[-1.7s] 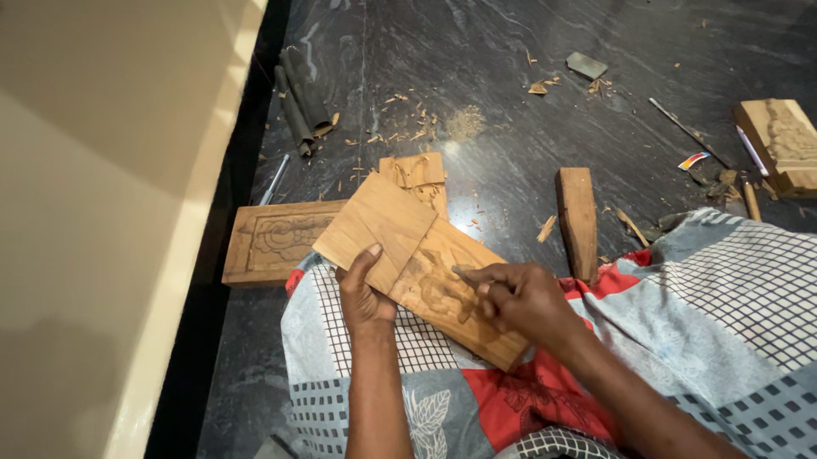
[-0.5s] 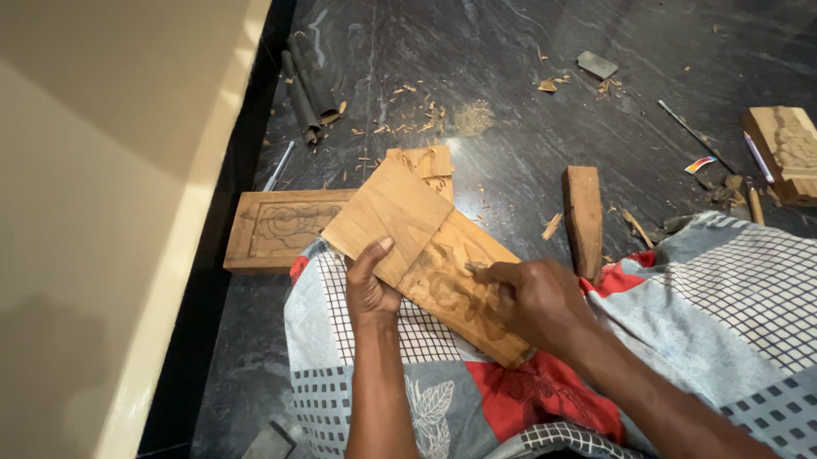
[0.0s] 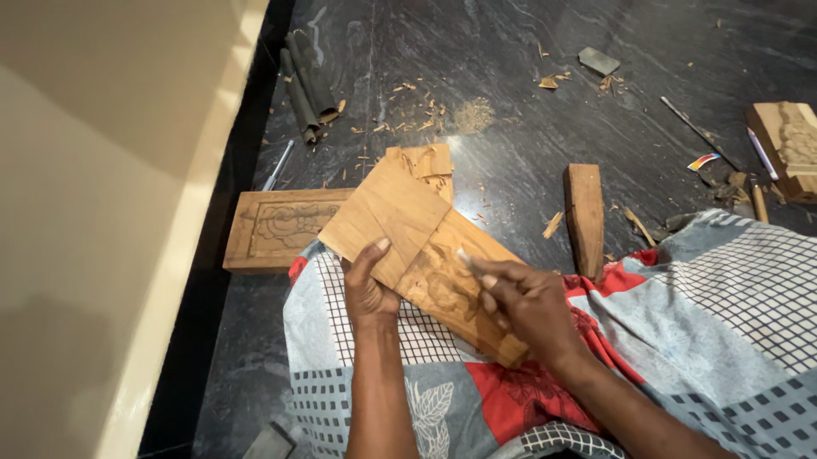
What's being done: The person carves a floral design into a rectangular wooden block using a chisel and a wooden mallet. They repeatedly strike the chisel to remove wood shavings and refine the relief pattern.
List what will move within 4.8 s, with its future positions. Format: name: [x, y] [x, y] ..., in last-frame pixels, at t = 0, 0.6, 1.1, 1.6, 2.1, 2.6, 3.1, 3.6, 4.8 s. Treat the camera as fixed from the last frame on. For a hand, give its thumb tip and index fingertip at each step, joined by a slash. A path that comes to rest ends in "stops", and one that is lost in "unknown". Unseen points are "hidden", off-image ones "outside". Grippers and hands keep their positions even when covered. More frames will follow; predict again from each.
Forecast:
thin all-metal chisel: [484, 275] [494, 286] [490, 284] [486, 283] [493, 281] [483, 282] [473, 277] [478, 279] [506, 275]
right hand: [489, 280]/[473, 262] [501, 300]/[484, 281] [499, 298]/[479, 283] [496, 299]/[479, 278] [498, 304]/[489, 277] [489, 303]/[471, 274] [475, 287]/[466, 271] [481, 289]/[471, 268] [502, 278]/[498, 258]

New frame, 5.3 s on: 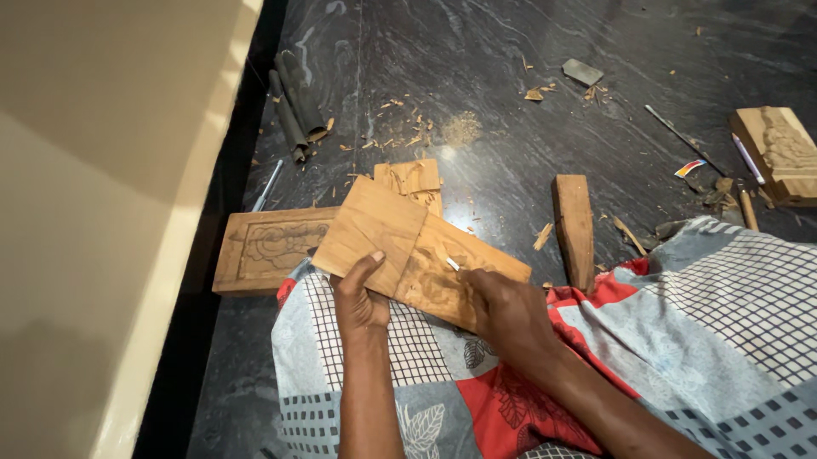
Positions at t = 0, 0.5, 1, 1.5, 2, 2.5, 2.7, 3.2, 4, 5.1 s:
thin all-metal chisel: [471, 280] [467, 263] [459, 257] [466, 269] [463, 265] [470, 266] [469, 267] [467, 261] [460, 247] [491, 255]
left hand: [378, 257]/[359, 229] [384, 233]/[374, 217] [387, 239]/[379, 224] [386, 239]/[378, 227] [388, 241]/[379, 228] [389, 238]/[380, 224] [389, 240]/[380, 226] [388, 240]/[378, 228] [394, 245]/[384, 232] [395, 243]/[388, 232]
right hand: [475, 290]/[465, 276] [466, 268]/[464, 271] [450, 268]/[448, 252] [460, 277]/[458, 271] [457, 272]/[454, 260] [465, 271]/[463, 261] [461, 271]/[459, 266] [461, 268]/[455, 254] [459, 265]/[454, 248] [480, 276]/[476, 253]

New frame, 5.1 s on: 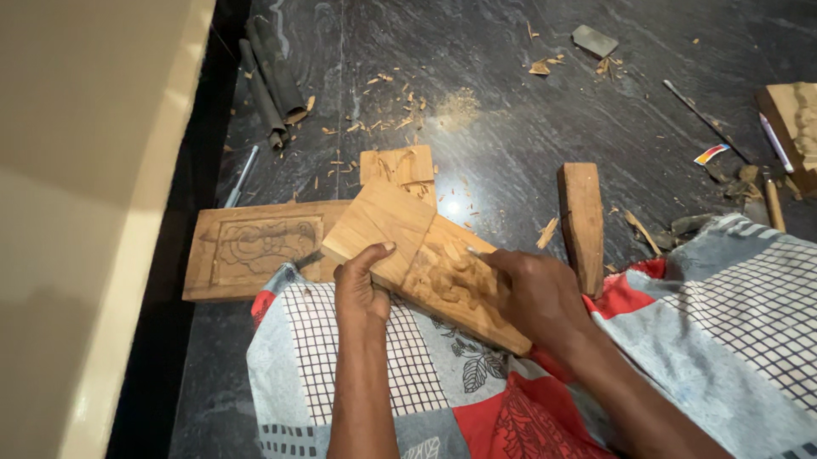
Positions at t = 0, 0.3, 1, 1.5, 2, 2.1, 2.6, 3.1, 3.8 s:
light wooden block with floral relief: [428, 265] [427, 264] [436, 266] [437, 259] [579, 189] [564, 214] [435, 207] [416, 263] [420, 248]
thin all-metal chisel: [497, 264] [490, 271] [499, 265] [523, 244] outside outside [679, 229] [508, 290] [487, 259]
left hand: [388, 247]/[381, 232] [387, 247]/[379, 230] [393, 248]/[379, 226] [394, 239]/[376, 215] [599, 245]/[647, 209] [584, 267]/[627, 236] [399, 193]/[384, 182] [357, 206]/[355, 191] [379, 211]/[358, 193]
right hand: [484, 288]/[480, 261] [492, 281]/[479, 270] [508, 269]/[493, 265] [537, 252]/[527, 239] outside outside [678, 239]/[677, 221] [512, 304]/[503, 280] [492, 272]/[480, 248]

